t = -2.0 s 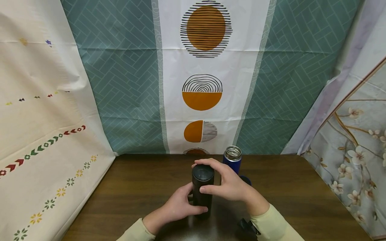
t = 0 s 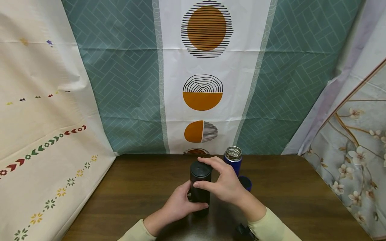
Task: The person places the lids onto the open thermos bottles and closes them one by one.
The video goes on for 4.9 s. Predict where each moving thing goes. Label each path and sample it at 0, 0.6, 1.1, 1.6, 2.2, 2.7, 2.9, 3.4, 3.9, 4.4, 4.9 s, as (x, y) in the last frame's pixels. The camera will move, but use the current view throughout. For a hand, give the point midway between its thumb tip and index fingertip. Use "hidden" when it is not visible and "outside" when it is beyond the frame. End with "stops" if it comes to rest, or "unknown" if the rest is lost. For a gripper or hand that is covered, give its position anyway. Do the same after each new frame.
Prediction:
black thermos bottle: (200, 194) (200, 197) (202, 203) (202, 202) (202, 200) (201, 197) (200, 196) (200, 195) (200, 199) (201, 204) (202, 204)
black thermos lid: (201, 171) (201, 174) (202, 180) (203, 180) (202, 177) (202, 174) (201, 173) (200, 172) (201, 176) (201, 181) (202, 181)
left hand: (205, 192) (204, 197) (204, 203) (205, 203) (205, 200) (205, 197) (205, 195) (204, 193) (203, 198) (203, 205) (204, 205)
right hand: (194, 172) (197, 174) (197, 180) (198, 181) (196, 179) (195, 175) (195, 174) (194, 173) (196, 177) (196, 183) (197, 182)

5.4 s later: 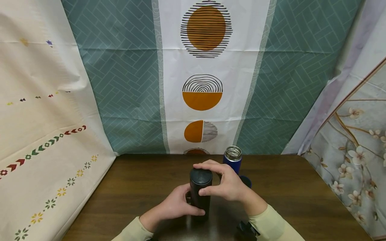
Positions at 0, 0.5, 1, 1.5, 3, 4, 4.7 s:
black thermos bottle: (200, 200) (200, 197) (199, 195) (199, 195) (177, 170) (173, 166) (172, 164)
black thermos lid: (201, 177) (200, 174) (200, 173) (199, 172) (176, 150) (170, 145) (169, 144)
left hand: (203, 201) (204, 197) (204, 195) (203, 193) (180, 169) (175, 165) (174, 164)
right hand: (195, 179) (194, 176) (193, 174) (192, 173) (169, 150) (162, 145) (162, 144)

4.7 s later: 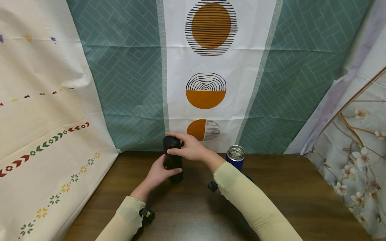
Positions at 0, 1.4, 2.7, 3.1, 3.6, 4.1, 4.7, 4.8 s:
left hand: (176, 162) (170, 174) (185, 182) (192, 181) (201, 180) (212, 176) (223, 175) (225, 175)
right hand: (164, 142) (180, 149) (209, 183) (221, 190) (234, 191) (242, 187) (244, 182) (244, 182)

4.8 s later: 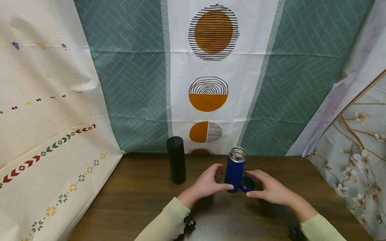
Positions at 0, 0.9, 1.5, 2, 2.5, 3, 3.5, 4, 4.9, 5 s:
blue thermos bottle: (235, 171) (235, 170) (235, 170) (235, 170) (231, 173) (223, 176) (216, 184) (212, 189) stops
blue thermos lid with black top: (247, 184) (247, 184) (247, 183) (246, 183) (245, 184) (244, 183) (242, 182) (236, 176) (229, 163) (228, 162)
left hand: (227, 176) (234, 173) (235, 172) (235, 173) (232, 175) (224, 179) (217, 186) (214, 192) stops
right hand: (245, 183) (241, 187) (240, 187) (241, 187) (240, 188) (238, 184) (235, 183) (230, 178) (223, 166) (222, 165)

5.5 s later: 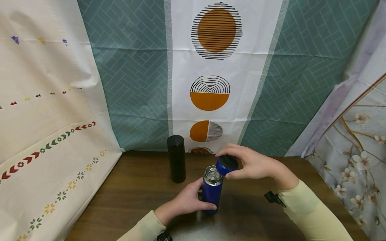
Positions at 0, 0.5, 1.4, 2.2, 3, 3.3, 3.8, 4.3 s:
blue thermos lid with black top: (227, 165) (222, 165) (216, 169) (214, 171) stops
right hand: (219, 167) (215, 169) (209, 172) (206, 176) (206, 176) (208, 172) (211, 172) (212, 173)

